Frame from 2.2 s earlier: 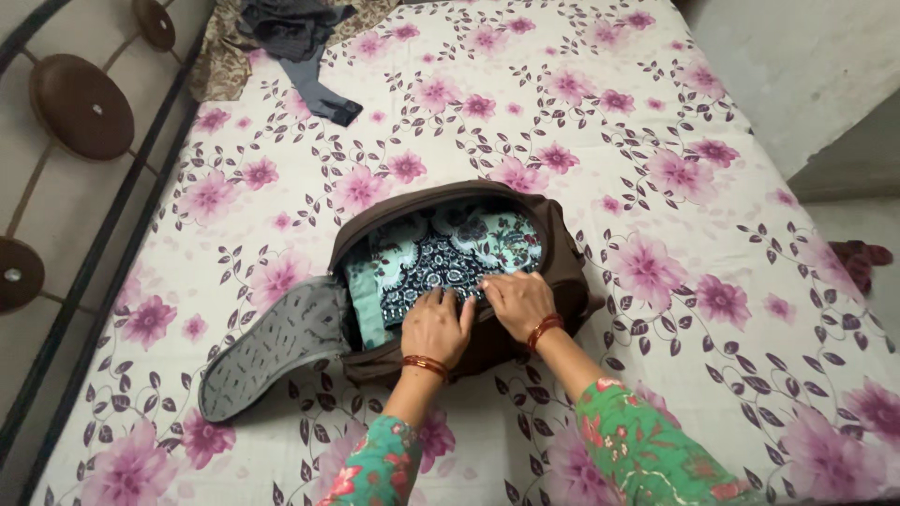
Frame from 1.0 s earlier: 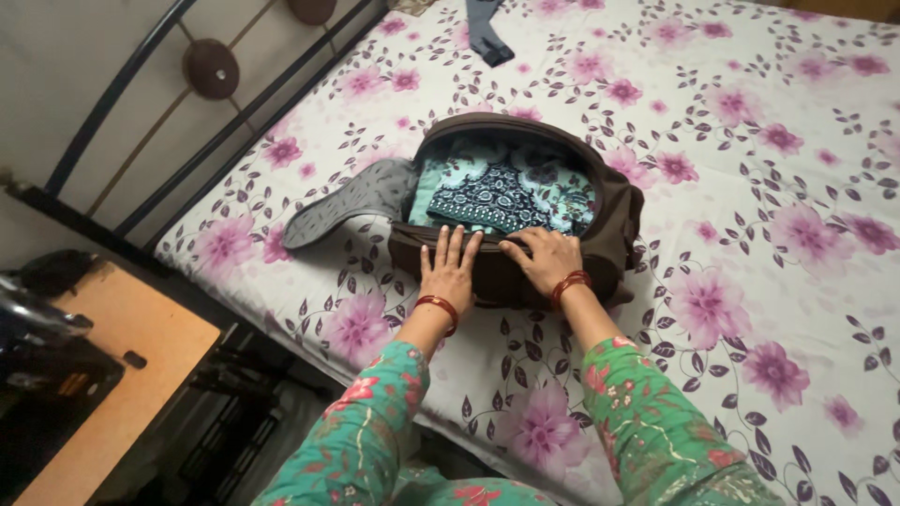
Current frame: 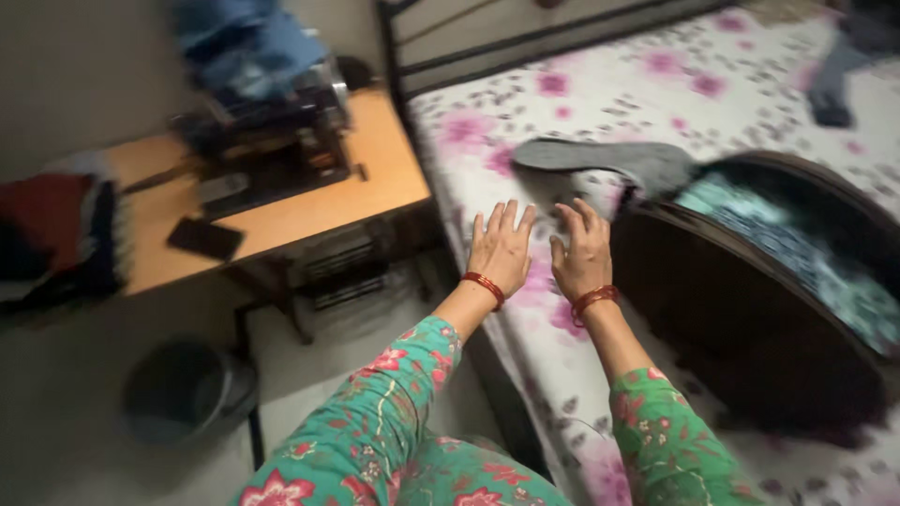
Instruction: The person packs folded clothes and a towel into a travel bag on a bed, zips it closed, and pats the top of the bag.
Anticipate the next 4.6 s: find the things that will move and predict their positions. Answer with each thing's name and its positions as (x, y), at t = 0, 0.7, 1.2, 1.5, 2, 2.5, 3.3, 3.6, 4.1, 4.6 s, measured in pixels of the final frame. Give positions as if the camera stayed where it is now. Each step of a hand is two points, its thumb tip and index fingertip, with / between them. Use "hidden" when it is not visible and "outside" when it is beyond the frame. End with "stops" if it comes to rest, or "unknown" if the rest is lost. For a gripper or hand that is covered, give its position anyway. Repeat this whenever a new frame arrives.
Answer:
dark teal crumpled cloth: (14, 250) (14, 250) (14, 250) (14, 250) (14, 250) (27, 241) (180, 186) stops
rust-brown folded garment: (49, 218) (49, 218) (49, 218) (49, 218) (49, 218) (49, 218) (59, 239) (65, 240) (26, 246) (46, 242)
left hand: (528, 255)/(529, 207) (247, 246)/(205, 202) (141, 248)/(84, 214) (85, 231)/(19, 201) outside outside (46, 247)/(10, 253) (39, 242)/(24, 243) outside outside
right hand: (556, 240)/(561, 206) (255, 218)/(234, 189) (129, 225)/(94, 197) (111, 198)/(76, 172) (37, 276)/outside (29, 226)/outside (95, 176)/(109, 171) (84, 198)/(99, 179) (25, 250)/(24, 233) (66, 272)/(55, 232)

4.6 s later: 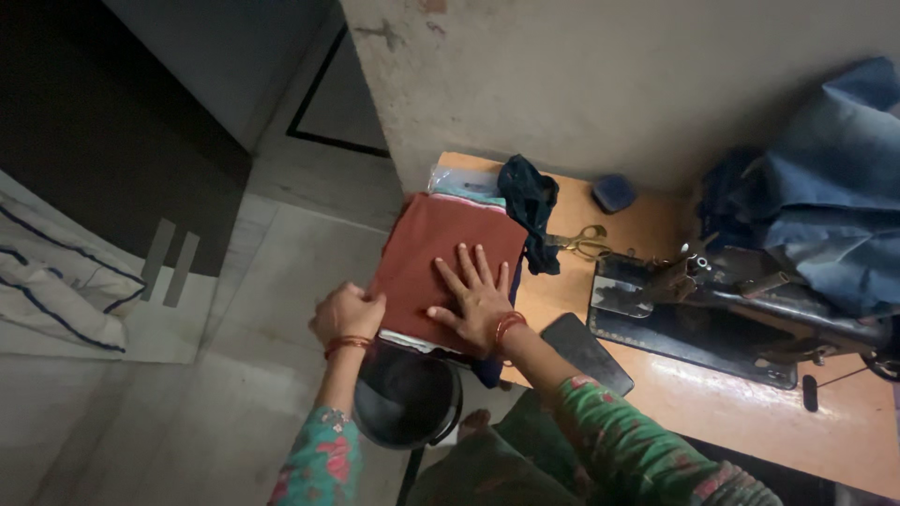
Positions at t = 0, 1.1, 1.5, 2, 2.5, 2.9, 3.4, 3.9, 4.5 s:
rust-brown folded garment: (443, 271) (438, 299) (432, 303) (425, 306) (585, 338) outside outside hidden outside
striped teal, pink and yellow towel: (408, 342) (422, 382) (416, 383) (460, 206) (746, 296) outside hidden hidden hidden
left hand: (378, 287)/(360, 289) (407, 281)/(394, 281) (393, 286)/(389, 294) (386, 289)/(382, 290) (542, 303)/(524, 272) outside outside unknown
right hand: (435, 302)/(447, 253) (480, 294)/(489, 307) (477, 297)/(484, 280) (474, 296)/(487, 269) (671, 376)/(673, 327) outside unknown

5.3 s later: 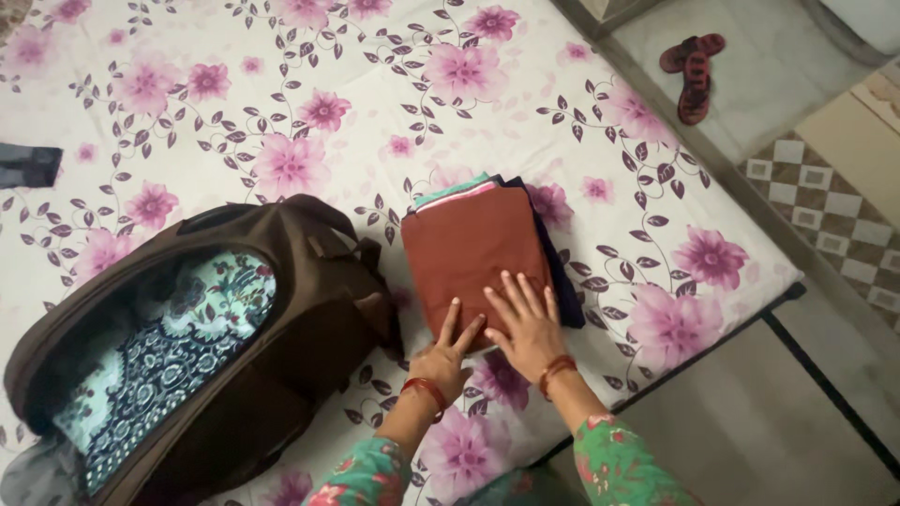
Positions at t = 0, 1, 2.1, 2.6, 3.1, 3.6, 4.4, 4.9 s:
rust-brown folded garment: (475, 260) (476, 261) (494, 274) (511, 282) (80, 318) (181, 353) (167, 374) (187, 374)
left hand: (470, 368)/(477, 315) (452, 334)/(436, 314) (479, 284)/(486, 269) (445, 321)/(444, 305) (8, 360)/(117, 302) (146, 406)/(86, 377) (179, 402)/(154, 364) (215, 423)/(148, 331)
right hand: (495, 317)/(498, 288) (491, 302)/(510, 261) (542, 261)/(514, 258) (506, 276)/(518, 256) (60, 284)/(29, 233) (255, 313)/(265, 269) (217, 360)/(164, 331) (238, 351)/(190, 331)

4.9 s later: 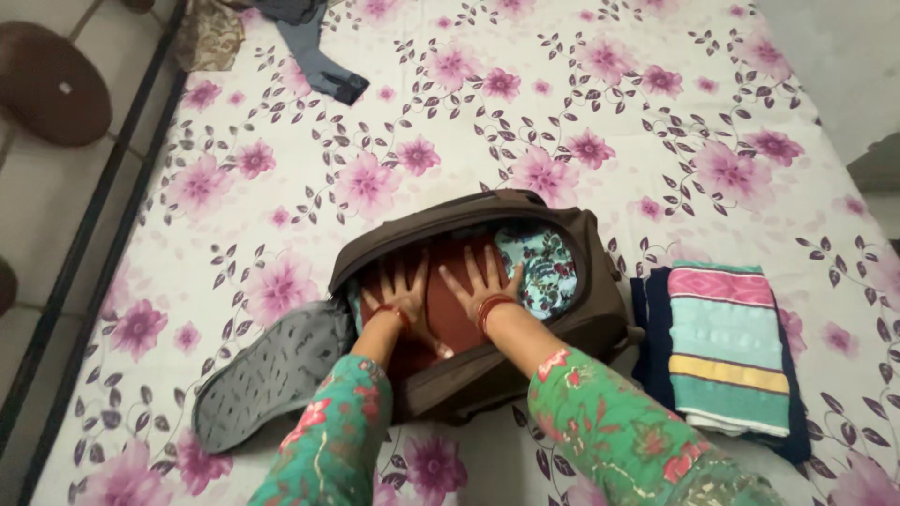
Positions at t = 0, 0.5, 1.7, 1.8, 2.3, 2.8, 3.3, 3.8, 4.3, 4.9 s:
striped teal, pink and yellow towel: (726, 347) (726, 347) (726, 347) (726, 347) (726, 347) (785, 325) (717, 344) (481, 272) (448, 289) (453, 315)
left hand: (450, 355)/(424, 252) (462, 354)/(430, 254) (557, 354)/(545, 306) (567, 370)/(564, 315) (648, 384)/(639, 359) (660, 354)/(647, 350) (601, 333)/(601, 292) (328, 330)/(368, 287) (368, 321)/(360, 320) (475, 350)/(454, 288)
right hand: (472, 303)/(442, 267) (466, 309)/(446, 273) (577, 366)/(588, 323) (609, 358)/(632, 317) (652, 371)/(689, 321) (765, 311)/(756, 288) (874, 293)/(758, 266) (578, 194)/(561, 189) (517, 254)/(527, 213) (476, 355)/(471, 277)

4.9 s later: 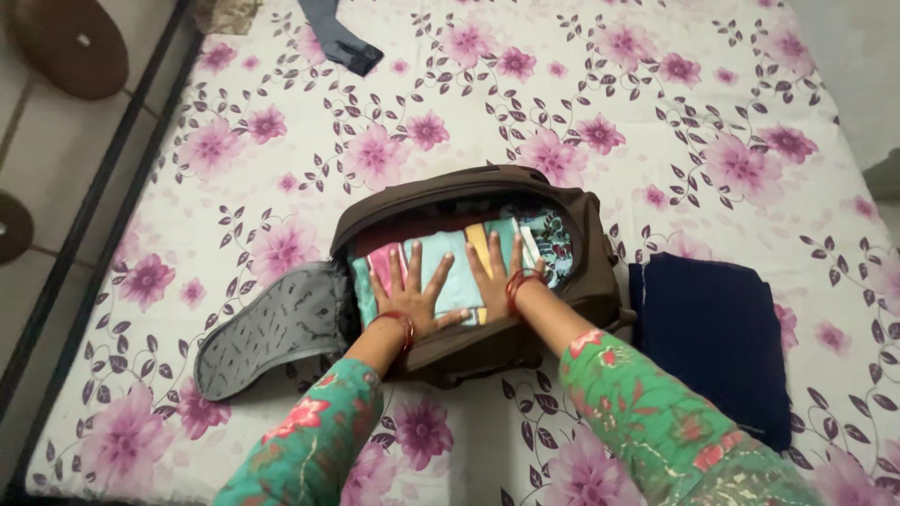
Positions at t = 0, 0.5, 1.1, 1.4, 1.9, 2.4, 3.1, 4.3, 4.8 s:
striped teal, pink and yellow towel: (447, 278) (451, 283) (443, 259) (454, 268) stops
navy folded garment: (710, 344) (710, 344) (710, 344) (710, 344) (710, 344) (710, 344) (734, 305) (784, 305) (452, 212)
left hand: (467, 317)/(451, 255) (434, 326)/(451, 265) (449, 293)/(447, 249) (539, 317)/(525, 280) (553, 430)/(558, 401) (646, 359)/(620, 347) (621, 344)/(626, 356) (616, 298)/(677, 307) (381, 258)/(360, 215)
right hand: (468, 323)/(468, 247) (489, 321)/(468, 253) (483, 293)/(479, 251) (549, 313)/(564, 277) (643, 359)/(659, 322) (716, 369)/(752, 334) (739, 352)/(730, 344) (887, 223)/(804, 225) (580, 158)/(546, 164)

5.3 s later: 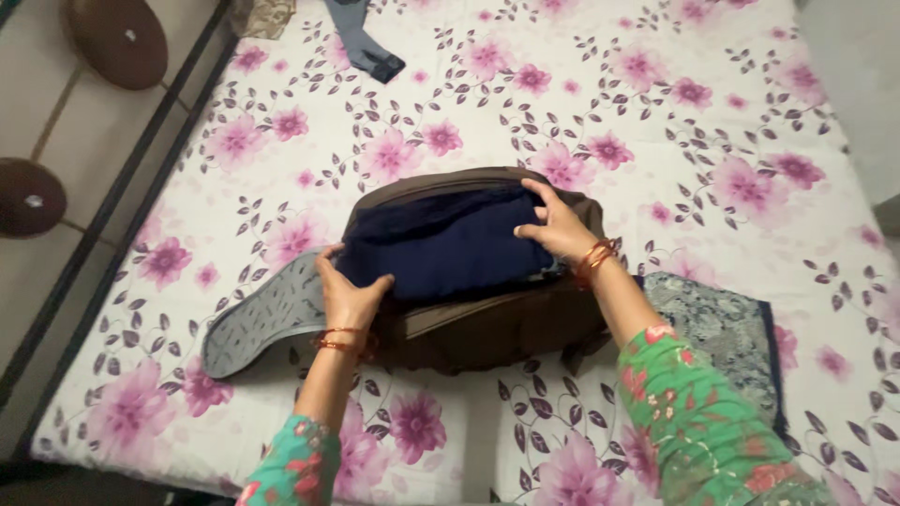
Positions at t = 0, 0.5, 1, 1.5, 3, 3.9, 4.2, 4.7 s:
navy folded garment: (447, 246) (447, 251) (454, 269) (456, 263) (456, 253) (436, 237) stops
left hand: (389, 275)/(337, 247) (472, 277)/(452, 219) (420, 299)/(451, 251) (432, 317)/(451, 251) (458, 311)/(452, 224) (495, 345)/(510, 300) (478, 438)/(484, 404) (636, 361)/(629, 351)
right hand: (519, 237)/(525, 187) (494, 293)/(456, 214) (499, 311)/(461, 235) (496, 308)/(461, 235) (493, 304)/(470, 221) (552, 376)/(566, 325) (626, 377)/(663, 326) (717, 386)/(702, 345)

